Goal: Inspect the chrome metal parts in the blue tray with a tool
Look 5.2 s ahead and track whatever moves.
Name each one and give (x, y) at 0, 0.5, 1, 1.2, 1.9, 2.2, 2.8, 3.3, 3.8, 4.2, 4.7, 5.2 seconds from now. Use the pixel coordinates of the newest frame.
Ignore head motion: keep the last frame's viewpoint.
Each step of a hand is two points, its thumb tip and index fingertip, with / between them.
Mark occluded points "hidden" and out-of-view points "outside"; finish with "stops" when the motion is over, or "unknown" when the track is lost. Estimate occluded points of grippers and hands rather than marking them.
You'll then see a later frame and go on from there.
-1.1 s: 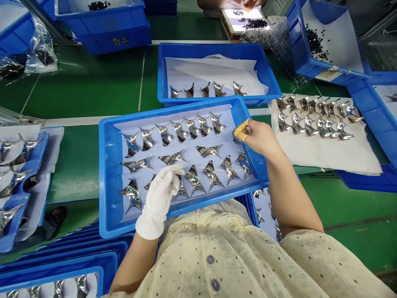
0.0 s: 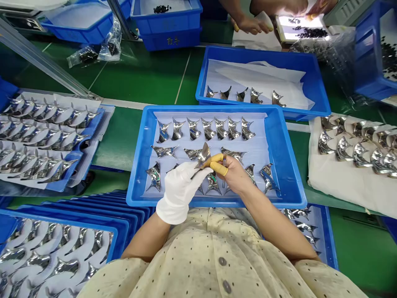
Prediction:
chrome metal part: (203, 156) (201, 163) (212, 170) (213, 170) (198, 158) (230, 150) (260, 130) stops
chrome metal part: (164, 151) (164, 151) (164, 151) (164, 151) (164, 151) (164, 151) (164, 151) (164, 151) (161, 152) (175, 157) (186, 160) (184, 172)
thin pen-like tool: (223, 161) (221, 171) (233, 152) (227, 149) (222, 179) (260, 154) (288, 147) (267, 148) (238, 149) (207, 150) (215, 160) (207, 180)
left hand: (210, 169)/(204, 169) (196, 158)/(198, 170) (189, 157)/(200, 176) (198, 164)/(206, 177) (195, 154)/(195, 165) (205, 165)/(205, 155) (141, 157)/(141, 152) (131, 157)/(126, 147) (143, 162)/(139, 153) (171, 163)/(173, 165) (188, 171)/(185, 170) (180, 168)/(189, 165)
right hand: (208, 164)/(210, 166) (203, 176)/(209, 173) (221, 147)/(212, 153) (219, 143)/(211, 152) (212, 173)/(206, 171) (237, 154)/(240, 158) (263, 142)/(264, 141) (187, 153)/(184, 152) (175, 150)/(171, 151) (183, 164)/(181, 150) (192, 163)/(193, 160) (183, 183)/(188, 181)

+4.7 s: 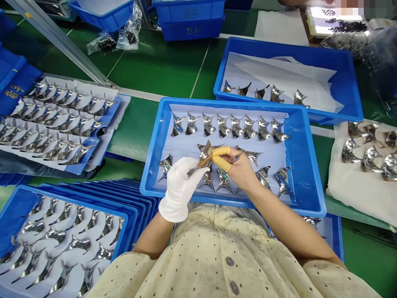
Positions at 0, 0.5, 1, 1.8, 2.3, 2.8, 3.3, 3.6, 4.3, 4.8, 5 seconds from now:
chrome metal part: (205, 155) (205, 167) (206, 166) (194, 153) (188, 151) (174, 145) stops
chrome metal part: (210, 149) (210, 149) (210, 149) (210, 149) (210, 149) (207, 149) (204, 149) (199, 146) (210, 168) (216, 169) (217, 174)
thin pen-like tool: (234, 158) (226, 178) (233, 175) (224, 173) (220, 168) (215, 147) (230, 144) (229, 147) (227, 160) (235, 152) (229, 157)
left hand: (205, 167)/(202, 165) (198, 163)/(206, 160) (200, 162)/(200, 171) (193, 160)/(188, 159) (192, 160)/(187, 157) (156, 159)/(156, 158) (159, 155)/(160, 153) (175, 155)/(176, 150) (207, 163)/(205, 159) (208, 164)/(202, 148) (210, 166)/(205, 160)
right hand: (211, 159)/(210, 156) (202, 179)/(206, 177) (209, 177)/(213, 159) (214, 157)/(208, 168) (204, 155)/(202, 161) (191, 149)/(190, 153) (206, 156)/(207, 150) (204, 150)/(203, 151) (216, 158)/(216, 162) (215, 153)/(219, 162) (207, 159)/(216, 166)

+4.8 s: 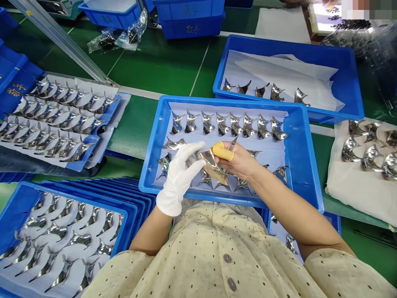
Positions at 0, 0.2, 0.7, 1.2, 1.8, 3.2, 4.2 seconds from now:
chrome metal part: (212, 166) (213, 170) (208, 155) (206, 153) (204, 162) (203, 178) (201, 171)
thin pen-like tool: (231, 149) (226, 154) (226, 164) (231, 164) (223, 168) (221, 173) (216, 161)
left hand: (206, 161)/(200, 145) (208, 163)/(203, 157) (192, 152)/(186, 162) (197, 157)/(192, 142) (196, 161)/(200, 157) (200, 171)/(203, 180) (191, 164)/(197, 164)
right hand: (211, 150)/(216, 160) (204, 156)/(213, 163) (211, 158)/(213, 163) (206, 164)/(213, 167) (202, 173)/(208, 170) (209, 177)/(211, 178) (216, 164)/(211, 161)

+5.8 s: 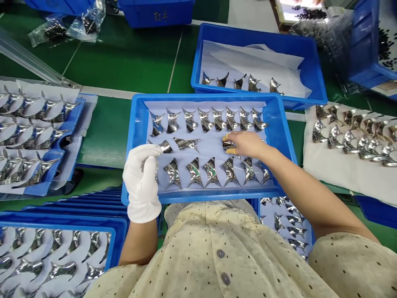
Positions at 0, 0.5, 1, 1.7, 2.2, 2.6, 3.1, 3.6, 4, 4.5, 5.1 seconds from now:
chrome metal part: (228, 144) (223, 150) (207, 153) (200, 155) (190, 166) (194, 162) (200, 163) (252, 188) (320, 161) (315, 156) (315, 156)
thin pen-like tool: hidden (241, 159) (237, 159) (223, 155) (214, 166) (218, 164) (226, 160) hidden hidden hidden (268, 164)
right hand: (227, 150)/(225, 141) (233, 154)/(231, 158) (218, 158)/(213, 155) (203, 155)/(201, 156) (195, 176)/(198, 167) (199, 169)/(202, 167) (209, 161)/(207, 160) (269, 183)/(263, 181) (334, 173)/(329, 171) (327, 164)/(322, 163) (242, 165)/(242, 161)

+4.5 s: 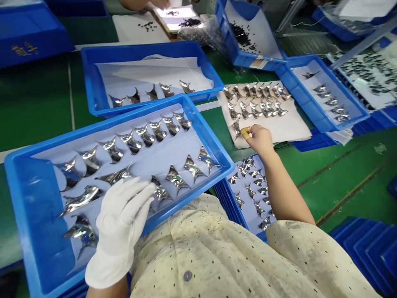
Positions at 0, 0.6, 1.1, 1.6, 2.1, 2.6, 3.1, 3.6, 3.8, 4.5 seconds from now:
chrome metal part: (194, 168) (194, 167) (140, 204) (121, 208) (123, 212) (111, 191) (117, 214) (107, 224) (106, 227) (120, 222)
thin pen-like tool: hidden (204, 154) (149, 170) (137, 182) (131, 183) (140, 184) (141, 193) (139, 197) (139, 197) (148, 194)
left hand: (148, 196)/(156, 187) (50, 232)/(60, 219) (129, 207)/(124, 175) (97, 201)/(104, 185) (109, 204)/(112, 204) (101, 198)/(102, 191) (113, 206)/(117, 213) (101, 199)/(105, 224) (98, 201)/(105, 226) (120, 212)/(115, 231)
right hand: (243, 133)/(243, 133) (185, 166)/(186, 161) (134, 192)/(147, 185) (115, 190)/(132, 186) (99, 195)/(123, 191) (114, 189)/(137, 187) (119, 199)/(137, 193) (117, 209)/(135, 199) (117, 209)/(135, 200) (128, 207)/(139, 200)

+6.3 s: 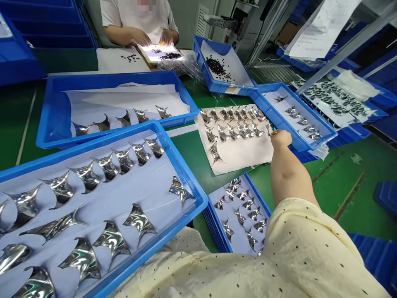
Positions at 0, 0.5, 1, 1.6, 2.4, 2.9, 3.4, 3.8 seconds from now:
chrome metal part: (270, 130) (264, 131) (254, 132) (254, 132) hidden hidden hidden hidden
chrome metal part: (181, 191) (181, 191) (181, 191) (156, 188) (16, 285) (6, 270) (16, 267) (13, 267)
thin pen-like tool: hidden hidden hidden (164, 184) (53, 251) (62, 250) (48, 268) (49, 261)

